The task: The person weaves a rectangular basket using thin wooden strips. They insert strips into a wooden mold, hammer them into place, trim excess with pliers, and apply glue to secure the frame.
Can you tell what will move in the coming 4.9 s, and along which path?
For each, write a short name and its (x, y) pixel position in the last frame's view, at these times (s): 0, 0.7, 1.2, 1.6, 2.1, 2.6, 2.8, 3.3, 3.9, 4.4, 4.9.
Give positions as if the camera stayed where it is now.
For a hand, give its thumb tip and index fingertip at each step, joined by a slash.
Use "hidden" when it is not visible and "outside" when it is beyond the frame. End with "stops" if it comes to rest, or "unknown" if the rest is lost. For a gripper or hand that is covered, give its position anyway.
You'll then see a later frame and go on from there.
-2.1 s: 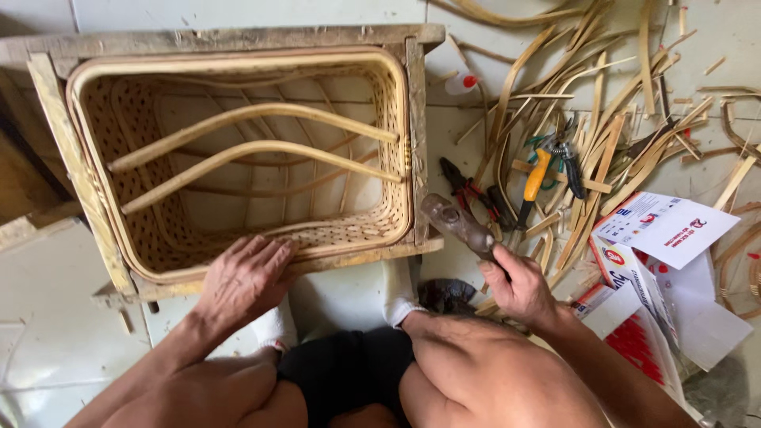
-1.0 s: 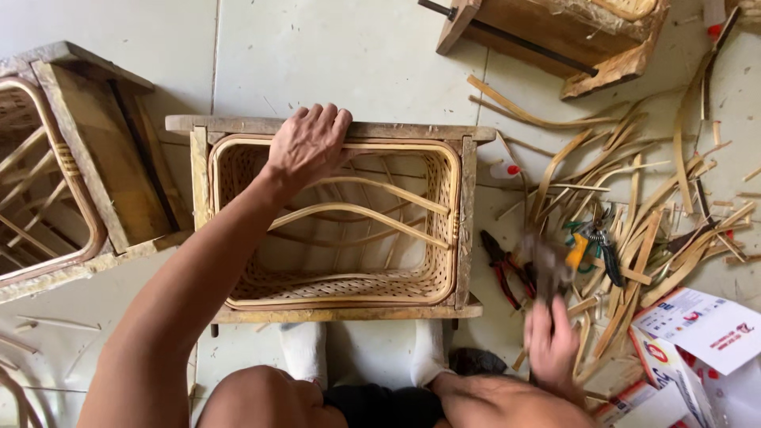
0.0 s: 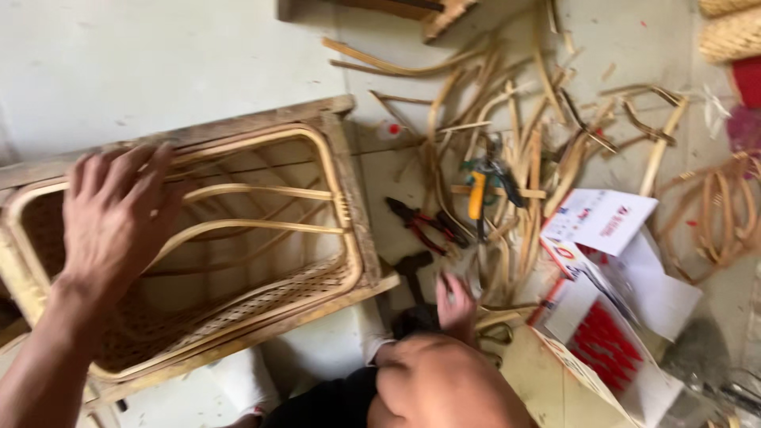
wooden mold with woven rectangular basket: (196, 247) (203, 238) (222, 229) (223, 230) (215, 236) (230, 246) (237, 241) (240, 230) (236, 244) (233, 241) (219, 241)
long knife with wooden handle: (480, 262) (493, 232) (480, 189) (231, 126) (217, 126) (143, 61) (146, 56) (104, 45) (85, 150) outside outside
left hand: (186, 185)/(162, 146) (148, 188)/(145, 161) (148, 178)/(126, 154) (143, 179)/(117, 156) (148, 192)/(120, 170) (125, 206)/(58, 163) (131, 213)/(69, 180) (123, 201)/(71, 167) (98, 257)/(31, 251) (107, 264)/(40, 256) (101, 266)/(29, 258)
right hand: (442, 274)/(443, 264) (483, 222)/(494, 211) (455, 184)/(450, 167) (200, 141)/(207, 131) (189, 135)/(163, 126) (145, 131)/(162, 126) (147, 117)/(177, 118) (102, 98)/(123, 94) (78, 165)/(105, 168) outside/(16, 168) (26, 160)/(54, 144)

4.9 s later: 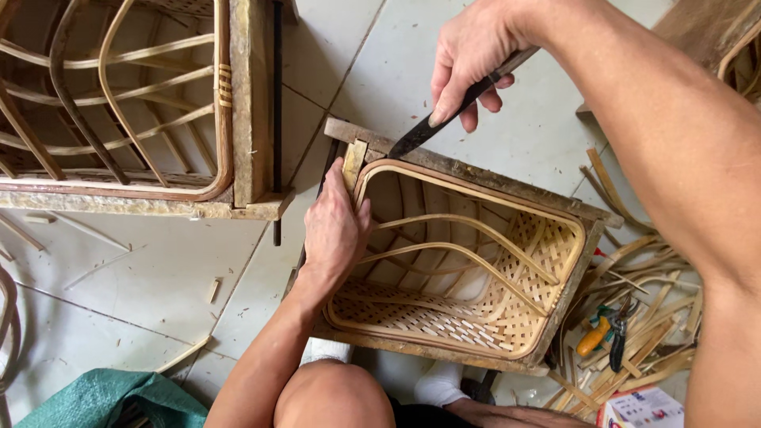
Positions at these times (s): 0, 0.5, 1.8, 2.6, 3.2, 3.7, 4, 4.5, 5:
wooden mold with woven rectangular basket: (452, 256) (451, 253) (428, 270) (455, 267) (430, 262) (482, 245) stops
long knife with wooden handle: (499, 74) (602, 137) (555, 402) (553, 384) stops
long curved bamboo strip: (618, 211) (618, 211) (618, 211) (618, 211) (618, 211) (618, 211) (609, 202) (731, 364) (493, 226)
left hand: (365, 203)/(335, 161) (367, 199)/(334, 157) (486, 214)/(477, 170) (423, 185)/(434, 155) (432, 173)/(414, 160) (385, 332)/(419, 283) (358, 343)/(403, 307) (385, 312)/(365, 272) (335, 252)/(312, 234)
right hand: (442, 124)/(452, 122) (510, 140)/(506, 131) (558, 374)/(577, 367) (518, 212)/(487, 213) (487, 203)/(508, 174) (673, 255)/(688, 243) (590, 194)/(611, 182) (731, 279)/(738, 262) (443, 235)/(432, 212)

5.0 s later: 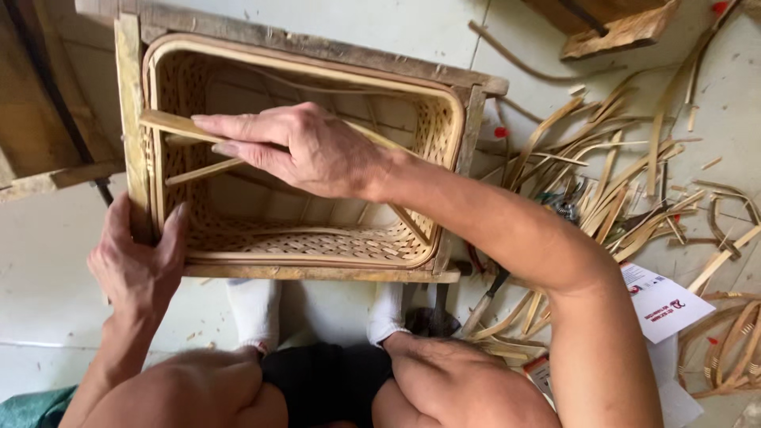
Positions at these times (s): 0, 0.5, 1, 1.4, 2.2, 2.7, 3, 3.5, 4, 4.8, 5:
long curved bamboo strip: (315, 137) (308, 159) (306, 175) (313, 196) (322, 179) stops
short bent bamboo strip: hidden hidden hidden hidden hidden (576, 135) (581, 201) (436, 203) (440, 195) (406, 212) (433, 212)
left hand: (178, 218)/(143, 205) (176, 216)/(131, 186) (174, 213)/(127, 183) (166, 218)/(158, 194) (176, 229)/(128, 194) (313, 285)/(338, 241) (318, 283)/(334, 247) (308, 278)/(330, 254) (313, 283)/(330, 254) (392, 121)/(436, 116) (394, 126)/(441, 111)
right hand: (233, 162)/(201, 137) (230, 179)/(201, 157) (233, 189)/(201, 172) (214, 222)/(194, 204) (410, 135)/(403, 122) (587, 119)/(580, 122) (644, 133)/(620, 128) (459, 145)/(464, 117) (453, 151)/(455, 124) (420, 157)/(421, 139) (464, 174)/(466, 162)

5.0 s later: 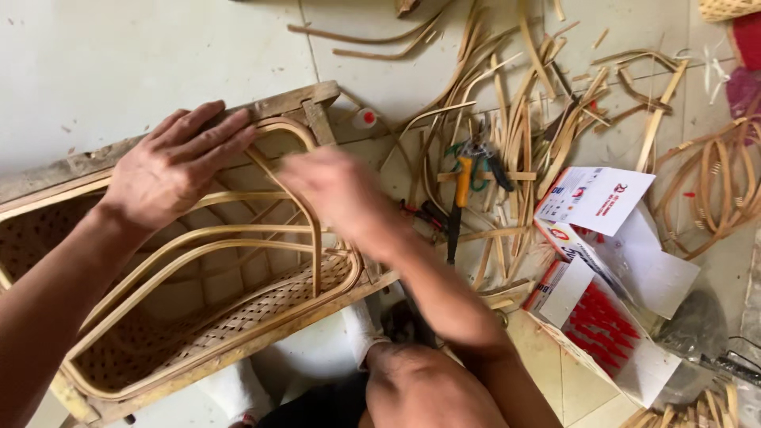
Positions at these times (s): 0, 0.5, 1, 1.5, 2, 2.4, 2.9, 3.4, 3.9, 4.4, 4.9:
short bent bamboo strip: (312, 216) (303, 197) stops
short brownish bent bamboo strip: hidden (375, 103) (404, 177) (263, 209) (271, 208) (283, 210) (242, 204) stops
thin pale bent bamboo strip: (426, 115) (426, 115) (426, 115) (426, 115) (426, 115) (426, 115) (426, 115) (446, 104) (212, 216) (229, 244) (217, 246)
left hand: (224, 159)/(252, 124) (225, 360)/(235, 307) (232, 334)/(241, 293) (235, 334)/(243, 299) (234, 294)/(238, 256) (202, 162)/(230, 121) (200, 190)/(210, 142) (194, 371)/(188, 320) (206, 357)/(201, 318) (152, 210)/(165, 154) (125, 207)/(135, 175)
right hand: (288, 178)/(285, 165) (355, 94)/(369, 90) (377, 76)/(375, 68) (248, 162)/(245, 130) (247, 162)/(242, 134) (241, 167)/(240, 142) (314, 156)/(303, 148) (389, 95)/(385, 83) (168, 170)/(162, 138) (169, 203)/(163, 169) (175, 247)/(167, 193)

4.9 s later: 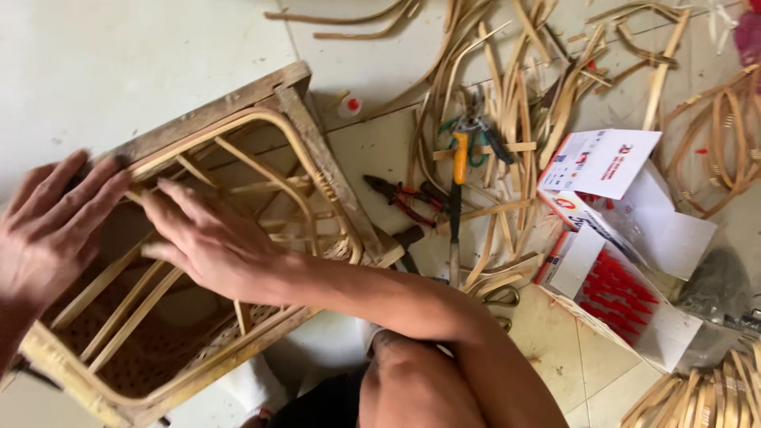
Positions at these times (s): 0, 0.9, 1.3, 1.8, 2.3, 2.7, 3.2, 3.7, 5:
wooden mold with woven rectangular basket: (202, 256) (202, 256) (202, 256) (202, 256) (202, 256) (202, 256) (202, 256) (202, 256) (204, 204)
thin pale bent bamboo strip: (208, 244) (144, 214) (119, 203) stops
thin pale bent bamboo strip: hidden (155, 241) (161, 240) (191, 247) (47, 175) stops
wide bent bamboo strip: (375, 34) (375, 34) (375, 34) (375, 34) (400, 37) (403, 46) (121, 251) (148, 248) outside
left hand: (113, 211)/(118, 178) (199, 367)/(182, 332) (182, 368)/(162, 335) (89, 204)/(112, 172) (117, 289)/(109, 259) (184, 296)/(172, 264) (195, 370)/(174, 339) (83, 290)/(16, 252) (82, 333)/(52, 309)
right hand: (165, 248)/(150, 194) (124, 211)/(109, 176) (127, 201)/(106, 176) (130, 213)/(113, 185) (408, 47)/(409, 30) (371, 47)/(367, 46) (99, 239)/(73, 195) (132, 231)/(106, 198) (364, 185)/(374, 191)

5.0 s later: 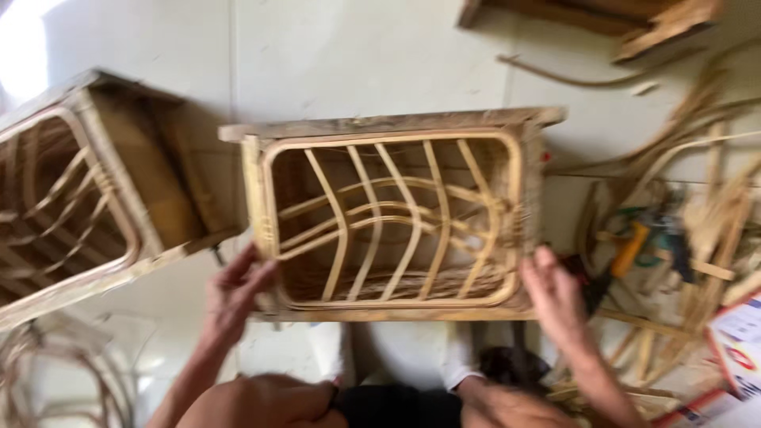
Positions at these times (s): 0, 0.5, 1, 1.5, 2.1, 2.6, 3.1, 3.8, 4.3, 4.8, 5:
wooden mold with woven rectangular basket: (392, 218) (391, 213) (338, 161) (338, 167) (327, 174) (327, 174) (327, 174) (349, 168) (357, 164) stops
hammer: (520, 339) (520, 339) (520, 339) (520, 339) (569, 303) (483, 225) (482, 182) (477, 129) (547, 281) (438, 312) (338, 298)
left hand: (269, 268)/(260, 241) (266, 222)/(263, 200) (227, 159)/(160, 123) (276, 218)/(263, 185) (339, 323)/(349, 294) (337, 318)/(348, 292) (344, 312)/(353, 285) (298, 243)/(285, 212) (309, 235)/(291, 208) (330, 299)/(308, 255) (347, 328)/(312, 266)
right hand: (528, 262)/(532, 271) (526, 280)/(517, 271) (502, 217)/(516, 200) (517, 316)/(536, 307) (563, 313)/(556, 315) (481, 233)/(485, 215) (478, 204)/(481, 190) (469, 136)/(467, 138) (541, 286)/(537, 284) (445, 324)/(435, 294) (343, 311)/(318, 279)

